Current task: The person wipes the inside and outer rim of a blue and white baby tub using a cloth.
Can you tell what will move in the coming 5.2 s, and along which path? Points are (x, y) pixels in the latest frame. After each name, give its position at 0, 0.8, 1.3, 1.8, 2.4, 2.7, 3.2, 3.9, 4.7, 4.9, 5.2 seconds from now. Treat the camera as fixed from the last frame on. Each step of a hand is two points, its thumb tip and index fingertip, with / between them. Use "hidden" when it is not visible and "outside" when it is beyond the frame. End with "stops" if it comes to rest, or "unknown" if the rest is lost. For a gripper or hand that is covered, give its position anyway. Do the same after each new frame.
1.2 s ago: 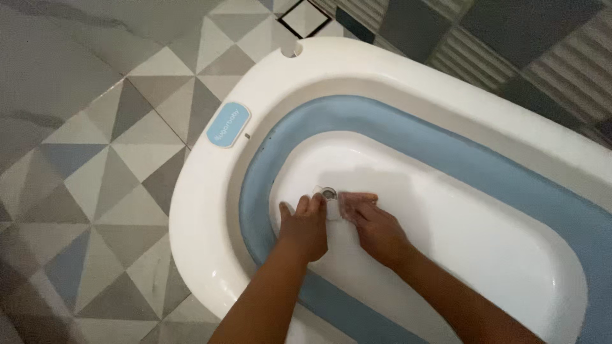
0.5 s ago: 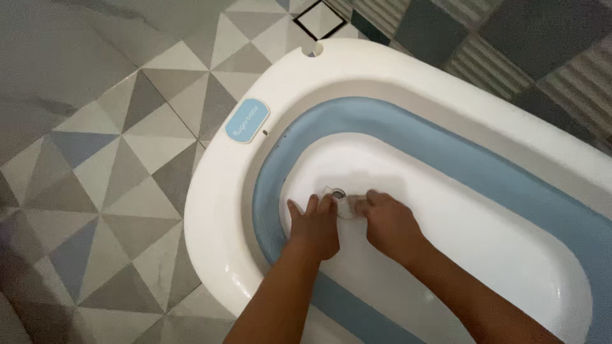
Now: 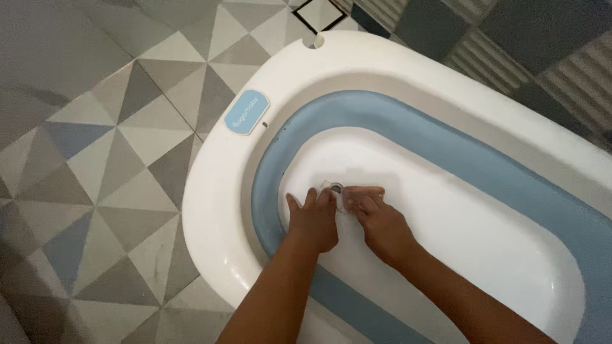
small pinkish-orange cleaning cloth: (361, 196) (374, 208) (352, 184) (343, 173) (358, 193) (361, 198) (379, 192) (368, 167) (332, 177) stops
small grey-blue drain plug: (328, 187) (325, 186) (323, 186) (334, 189) (333, 194) (336, 195) (339, 198) (324, 198) (319, 201) stops
left hand: (324, 228)/(328, 196) (337, 215)/(335, 181) (323, 196)/(325, 190) (325, 192)/(331, 188) (329, 192)/(330, 193) (331, 193)/(335, 192) (330, 190)/(336, 189) (311, 197)/(308, 197) (311, 198)/(308, 189) stops
right hand: (368, 221)/(351, 206) (375, 226)/(370, 215) (354, 192)/(351, 181) (352, 184)/(342, 174) (354, 211)/(346, 202) (351, 213)/(345, 202) (379, 209)/(372, 197) (360, 172)/(355, 174) (336, 184)/(328, 181) stops

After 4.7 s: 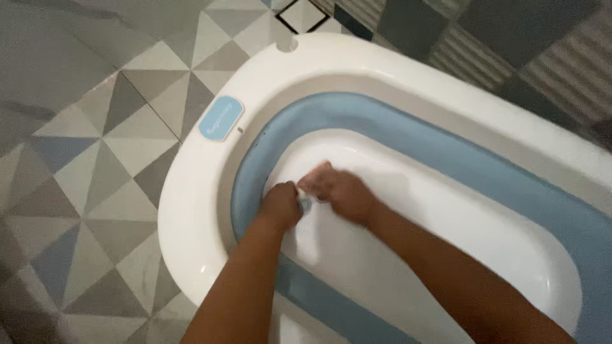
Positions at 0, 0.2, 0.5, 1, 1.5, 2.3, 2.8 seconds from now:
small pinkish-orange cleaning cloth: (315, 179) (313, 178) (315, 178) (312, 175) (351, 178) (472, 206) (432, 230)
left hand: (296, 201)/(292, 192) (297, 202)/(292, 195) (296, 204)/(292, 194) (297, 204)/(293, 195) (303, 205)/(293, 200) (317, 235)/(309, 189) (313, 236)/(309, 190)
right hand: (319, 185)/(311, 182) (317, 182)/(308, 180) (320, 184)/(308, 182) (310, 183)/(305, 185) (337, 189)/(327, 172) (471, 223)/(461, 198) (399, 242)/(399, 226)

